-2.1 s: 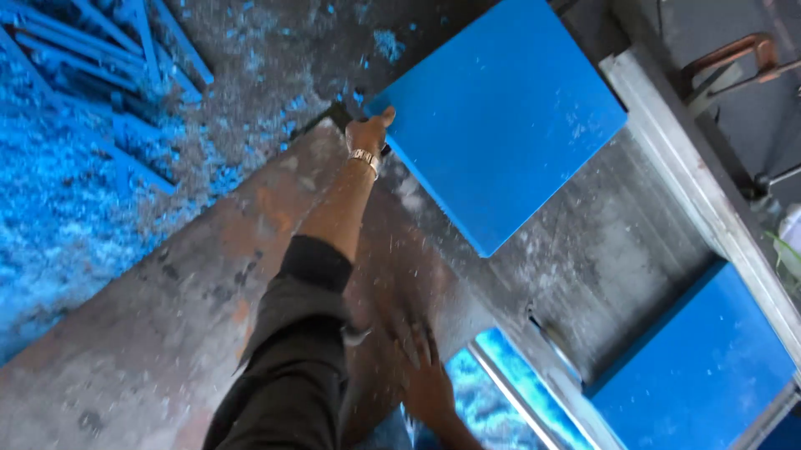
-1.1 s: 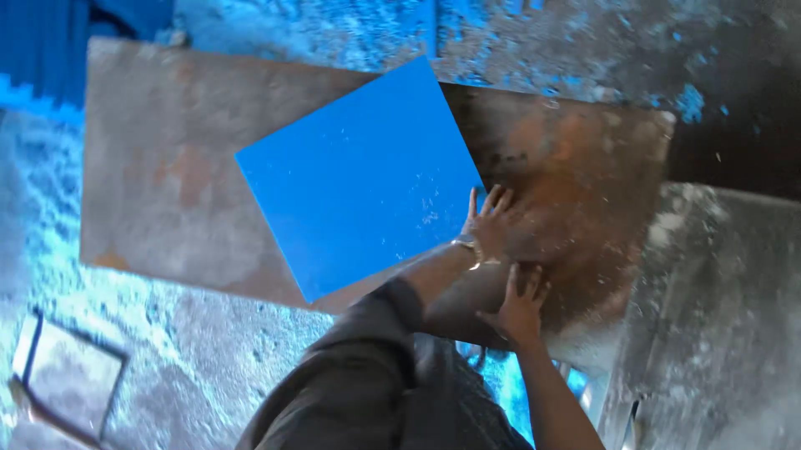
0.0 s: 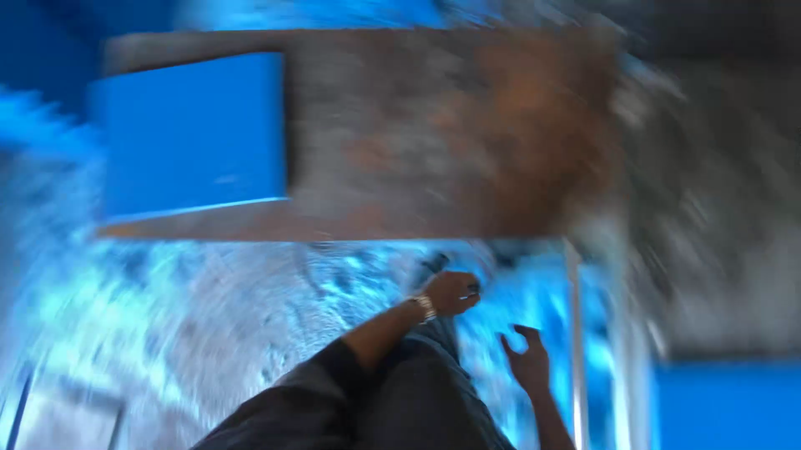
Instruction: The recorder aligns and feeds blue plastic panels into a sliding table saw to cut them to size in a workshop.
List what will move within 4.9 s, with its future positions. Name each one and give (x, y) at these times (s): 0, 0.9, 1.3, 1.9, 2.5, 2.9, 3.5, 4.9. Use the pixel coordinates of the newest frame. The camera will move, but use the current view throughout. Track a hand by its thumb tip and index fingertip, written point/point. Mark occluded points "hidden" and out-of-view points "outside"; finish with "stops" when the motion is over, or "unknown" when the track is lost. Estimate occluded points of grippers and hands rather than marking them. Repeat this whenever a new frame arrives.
blue plastic panel: (728, 408) (728, 408) (728, 408) (728, 417) (716, 412) (719, 413) (715, 424) (725, 417)
left hand: (478, 299)/(474, 289) outside outside outside outside outside outside outside
right hand: (502, 338)/(517, 327) outside outside outside outside outside (784, 409)/outside (777, 442)/(780, 425)

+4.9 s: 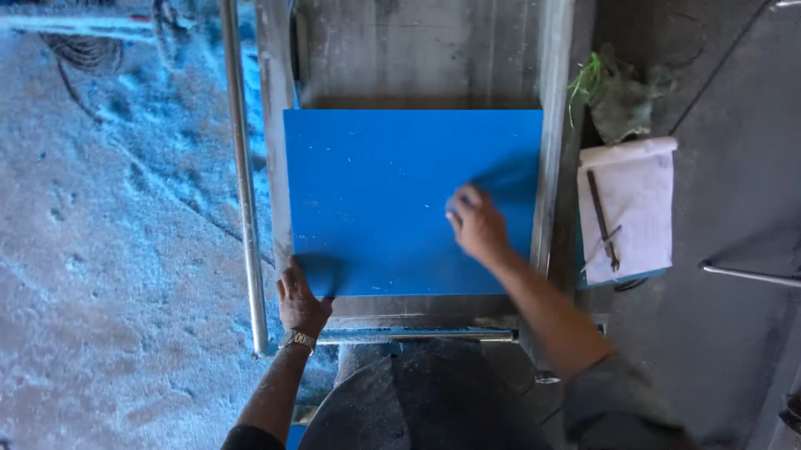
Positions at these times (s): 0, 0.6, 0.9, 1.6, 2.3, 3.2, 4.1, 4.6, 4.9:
blue plastic panel: (413, 201) (421, 200) (419, 201) (422, 194) (418, 182) (414, 178) (411, 169) (408, 159) (418, 149)
left hand: (333, 296)/(288, 257) (391, 294)/(389, 248) (402, 292)/(400, 243) (401, 293)/(403, 238) (411, 291)/(405, 227) (407, 282)/(404, 219) (407, 274)/(406, 208) (406, 263)/(402, 195) (407, 256)/(404, 187)
right hand: (448, 219)/(453, 201) (415, 295)/(425, 238) (417, 296)/(426, 241) (424, 290)/(438, 241) (424, 283)/(446, 230) (423, 279)/(444, 223) (424, 268)/(447, 213) (425, 260)/(447, 203) (423, 251)/(447, 193)

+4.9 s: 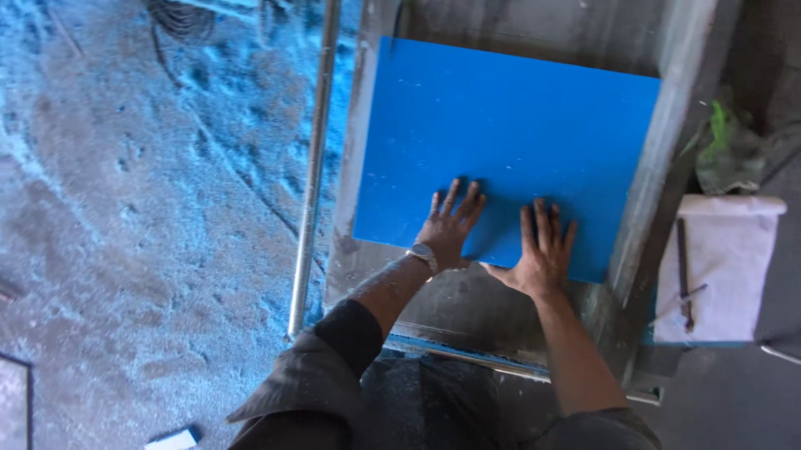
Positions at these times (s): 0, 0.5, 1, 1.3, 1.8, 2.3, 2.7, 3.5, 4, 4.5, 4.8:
blue plastic panel: (503, 159) (509, 142) (512, 127) (500, 120) (502, 106) (516, 91) (512, 70) (514, 29) (517, 6) outside outside
left hand: (467, 267)/(481, 194) (471, 256)/(485, 180) (473, 243)/(490, 167) (475, 234)/(491, 159) (476, 217)/(492, 144) (486, 203)/(496, 153) (497, 266)/(501, 221) (506, 285)/(509, 213) (504, 287)/(509, 216) (507, 281)/(508, 212) (510, 278)/(508, 209)
right hand: (486, 265)/(526, 209) (489, 251)/(530, 194) (492, 239)/(533, 179) (475, 233)/(496, 168) (479, 217)/(502, 153) (490, 205)/(507, 141) (483, 181)/(510, 116) (488, 146)/(518, 70) (492, 126)/(523, 47) (498, 88)/(536, 4) (510, 35)/outside

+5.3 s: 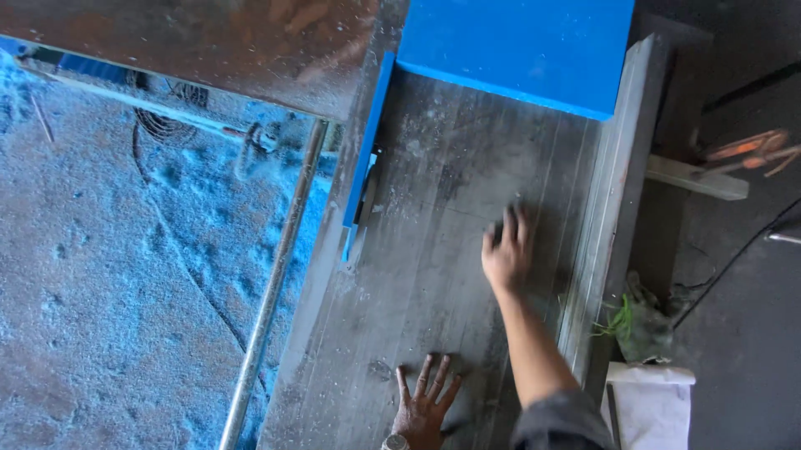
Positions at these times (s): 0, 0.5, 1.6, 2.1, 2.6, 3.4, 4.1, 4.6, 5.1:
blue plastic panel: (516, 44) (516, 44) (516, 44) (516, 44) (516, 44) (516, 44) (543, 22) (507, 3) outside
narrow blue plastic strip: (369, 138) (369, 138) (369, 138) (369, 138) (369, 138) outside hidden hidden hidden
left hand: (446, 433)/(457, 377) outside (18, 363)/(28, 355) (30, 180)/(40, 184) (147, 18)/outside (161, 3)/outside (156, 1)/outside outside (356, 8)/(368, 7)
right hand: (491, 227)/(508, 207) (430, 374)/(457, 360) (279, 381)/(333, 403) (226, 269)/(242, 275) (289, 83)/(299, 97) outside outside outside outside

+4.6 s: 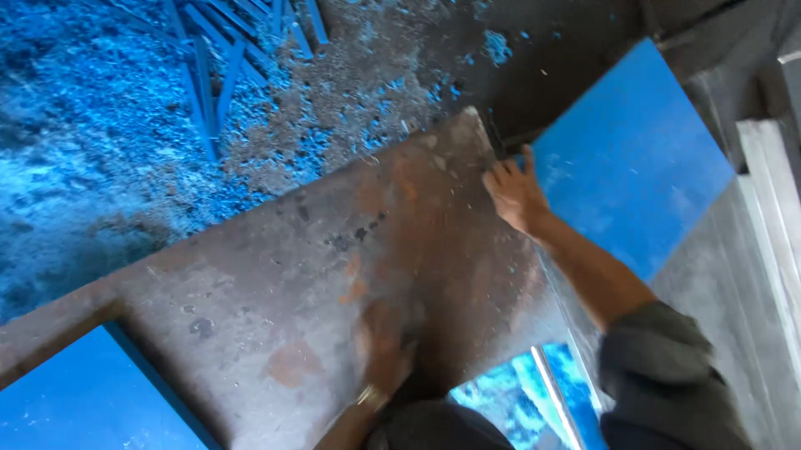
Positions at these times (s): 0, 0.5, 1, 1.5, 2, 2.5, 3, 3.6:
blue plastic panel: (94, 402) (94, 402) (94, 402) (94, 402) (94, 402) (94, 402) (94, 402) (121, 390)
blue plastic panel: (632, 162) (626, 165) (561, 205) (297, 324) (144, 430) (149, 413) (191, 364) (160, 345)
left hand: (411, 347)/(398, 310) (542, 273)/(518, 243) (509, 267)/(489, 245) (159, 407)/(167, 417) outside outside outside outside
right hand: (499, 186)/(494, 175) (484, 185)/(478, 176) (479, 206)/(478, 184) (398, 329)/(414, 313) (247, 402)/(264, 382) (229, 415)/(251, 391) (238, 377)/(270, 347) (188, 370)/(226, 339)

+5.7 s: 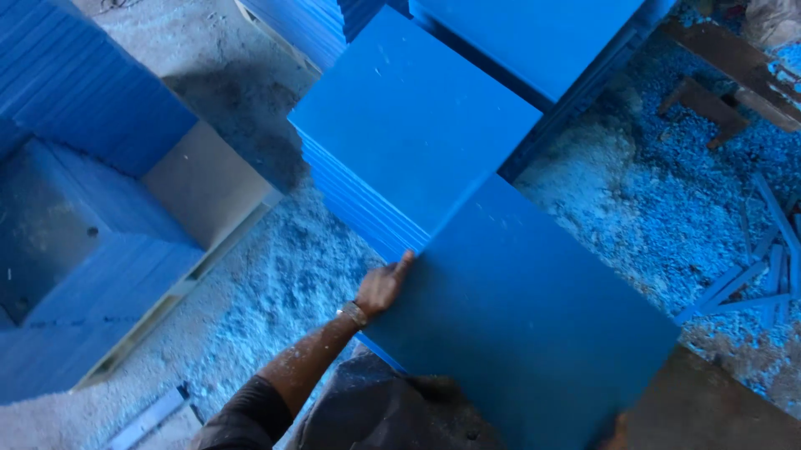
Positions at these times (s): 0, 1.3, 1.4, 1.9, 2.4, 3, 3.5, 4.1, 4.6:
blue plastic panel: (519, 328) (414, 85) (415, 94) (417, 110) (417, 110) (417, 110) (417, 110) (417, 110) hidden
left hand: (401, 274)/(408, 249) (495, 168)/(496, 114) (504, 180)/(511, 122) (495, 178)/(515, 124) (496, 174)/(513, 124) (627, 205)/(616, 202) (726, 237)/(706, 235) (793, 258)/(790, 259) outside
right hand: (618, 432)/(612, 426) (498, 330)/(494, 347) (504, 354)/(498, 370) (562, 389)/(553, 393) (619, 359)/(647, 356) (619, 366)/(634, 365) (707, 376)/(704, 366) outside outside

